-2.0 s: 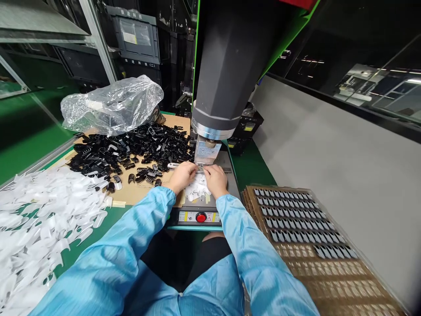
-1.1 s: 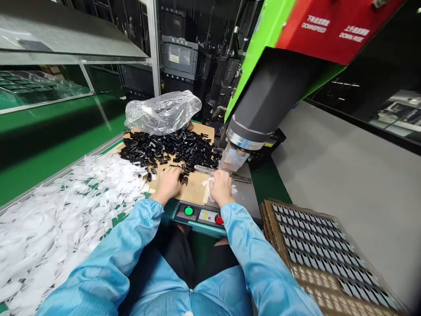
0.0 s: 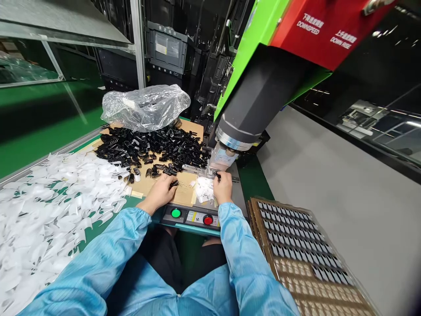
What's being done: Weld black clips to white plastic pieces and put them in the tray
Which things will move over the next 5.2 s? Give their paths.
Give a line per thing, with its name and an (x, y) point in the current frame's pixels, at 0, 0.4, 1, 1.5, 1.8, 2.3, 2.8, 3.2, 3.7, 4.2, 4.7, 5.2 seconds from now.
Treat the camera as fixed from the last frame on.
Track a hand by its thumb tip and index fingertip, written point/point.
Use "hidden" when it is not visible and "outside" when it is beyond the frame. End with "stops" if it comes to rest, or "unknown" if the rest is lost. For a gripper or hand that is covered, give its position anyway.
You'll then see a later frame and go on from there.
black plastic clip: (218, 176) (215, 173) (214, 173) (216, 173) (216, 173) (216, 173) (216, 173) (216, 173) (216, 173) (218, 173) (219, 193) (207, 227)
black plastic clip: (174, 183) (173, 190) (209, 173) (210, 172) (210, 172) (210, 172) (210, 172) (210, 172) (210, 172) (211, 172) (211, 192) (200, 226)
left hand: (175, 186)/(178, 181) (176, 190)/(181, 189) (209, 175)/(211, 172) (205, 183)/(206, 171) (177, 213)/(185, 188) (175, 212)/(185, 189) unknown
right hand: (218, 178)/(216, 173) (217, 178)/(215, 171) (221, 183)/(216, 172) (226, 189)/(225, 176) (235, 203)/(235, 196) (236, 209)/(234, 202) (238, 208)/(234, 202) (238, 208)/(235, 202) (234, 189)/(233, 186) (215, 175)/(217, 172) (217, 196)/(218, 189) (205, 232)/(207, 220)

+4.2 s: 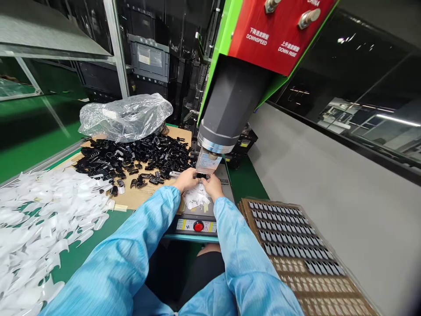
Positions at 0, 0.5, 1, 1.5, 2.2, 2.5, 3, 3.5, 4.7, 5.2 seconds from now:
black plastic clip: (206, 176) (206, 197) (194, 234) (191, 235) (194, 237) (195, 238) (196, 239) (197, 242) (198, 247) (201, 248)
black plastic clip: (199, 176) (197, 197) (187, 233) (183, 234) (183, 235) (183, 237) (184, 238) (184, 238) (189, 244) (191, 246)
left hand: (201, 180)/(202, 175) (199, 201)/(198, 194) (187, 242)/(186, 231) (187, 240)/(185, 233) (181, 233)/(188, 224) (181, 233)/(188, 226) (181, 235)/(189, 227) (183, 236)/(189, 228) (187, 249)/(191, 236) (188, 250)/(191, 239)
right hand: (203, 178)/(205, 176) (204, 200)/(206, 193) (191, 239)/(194, 226) (189, 239)/(193, 228) (199, 235)/(197, 225) (197, 237)/(197, 226) (195, 242)/(197, 230) (192, 238)/(192, 237) (194, 241)/(193, 240) (194, 241)/(193, 242)

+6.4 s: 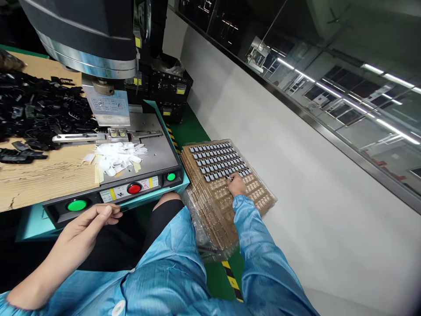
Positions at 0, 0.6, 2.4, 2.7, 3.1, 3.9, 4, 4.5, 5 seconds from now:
black plastic clip: hidden hidden (211, 161) (228, 177) stops
white plastic piece: hidden hidden hidden hidden (95, 152) (93, 128) (99, 128) (119, 130) (114, 127)
white plastic piece: hidden hidden hidden hidden (144, 147) (146, 140) (143, 137) (126, 130) (125, 128)
left hand: (113, 209)/(118, 210) (113, 210)/(119, 210) outside (90, 164)/(90, 163) (97, 154)/(97, 155) (83, 137)/(95, 128) (91, 137)/(102, 128) (115, 136)/(125, 134) (120, 139)/(125, 131)
right hand: (230, 180)/(231, 177) (230, 179)/(232, 177) (210, 163)/(208, 159) (156, 151)/(151, 146) (148, 147)/(144, 147) (152, 141)/(147, 140) (148, 138)/(143, 137) (126, 136)/(122, 128) (141, 139)/(139, 135)

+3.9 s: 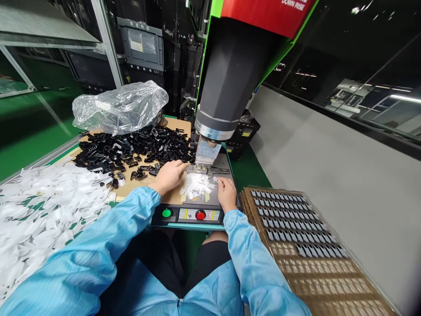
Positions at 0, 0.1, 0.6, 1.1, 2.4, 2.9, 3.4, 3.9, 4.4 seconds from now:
black plastic clip: hidden hidden hidden hidden hidden (148, 189) (152, 183) (205, 170) (201, 167)
white plastic piece: (189, 165) (191, 166) (201, 168) (198, 166) hidden hidden hidden hidden hidden
white plastic piece: (216, 180) (215, 177) (205, 169) (204, 168) hidden hidden hidden hidden hidden
left hand: (182, 170)/(189, 165) (186, 171)/(192, 166) (197, 172)/(203, 172) (200, 175)/(203, 169) (159, 192)/(151, 176) (151, 192)/(144, 179) (138, 187)/(144, 183) (142, 190)/(142, 182) (140, 185)/(140, 183)
right hand: (221, 181)/(216, 179) (218, 179)/(214, 176) (204, 173)/(202, 166) (213, 177)/(212, 174) (199, 183)/(197, 178) (157, 193)/(150, 184) (157, 188)/(154, 185) (205, 172)/(203, 168) (205, 172)/(204, 164)

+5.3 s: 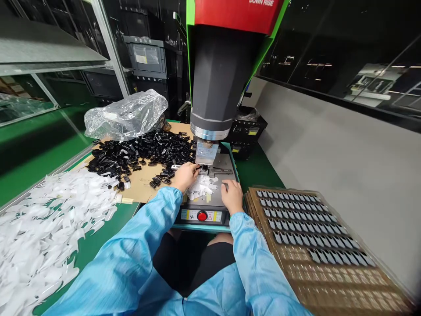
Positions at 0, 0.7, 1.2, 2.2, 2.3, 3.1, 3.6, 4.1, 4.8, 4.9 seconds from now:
black plastic clip: (206, 168) (206, 168) hidden hidden hidden (206, 168) (211, 168) (215, 220) (211, 227) (211, 227)
black plastic clip: (199, 168) (200, 167) hidden hidden hidden (199, 167) (198, 167) (206, 219) (203, 226) (203, 225)
left hand: (199, 170)/(199, 168) (171, 209)/(178, 195) (167, 213)/(177, 197) (174, 214)/(176, 195) (174, 214)/(177, 196) (201, 171)/(204, 165) (201, 170)/(201, 167) (208, 227)/(206, 220) (206, 232)/(205, 225) (206, 232)/(205, 226)
right hand: (224, 185)/(222, 182) (223, 196)/(220, 196) (223, 201)/(221, 197) (222, 199)/(221, 195) (222, 199)/(222, 194) (204, 170)/(208, 166) (212, 171)/(213, 166) (214, 225)/(217, 217) (209, 232)/(213, 223) (209, 232)/(213, 223)

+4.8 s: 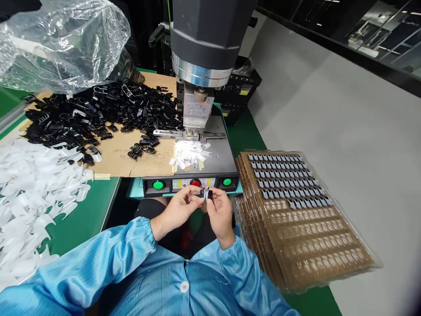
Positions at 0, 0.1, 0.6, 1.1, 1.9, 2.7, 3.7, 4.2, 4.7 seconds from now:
black plastic clip: (210, 194) (209, 194) (212, 194) (213, 198) (214, 207) (293, 209) hidden hidden (290, 206)
black plastic clip: (201, 194) (201, 193) (200, 193) (201, 196) (204, 205) hidden (285, 206) (278, 203) (283, 206)
left hand: (204, 199)/(202, 193) (204, 199)/(202, 193) (205, 197)/(201, 194) (200, 193)/(205, 187) (202, 202)/(202, 196) (206, 212)/(206, 214) (208, 213)/(205, 216) (208, 211)/(205, 214) (184, 173)/(183, 170)
right hand: (207, 198)/(210, 190) (206, 198)/(210, 190) (212, 197)/(215, 187) (215, 198)/(214, 187) (204, 213)/(208, 199) (291, 210)/(295, 207) (282, 208)/(285, 202) (277, 204)/(282, 199) (209, 167)/(209, 161)

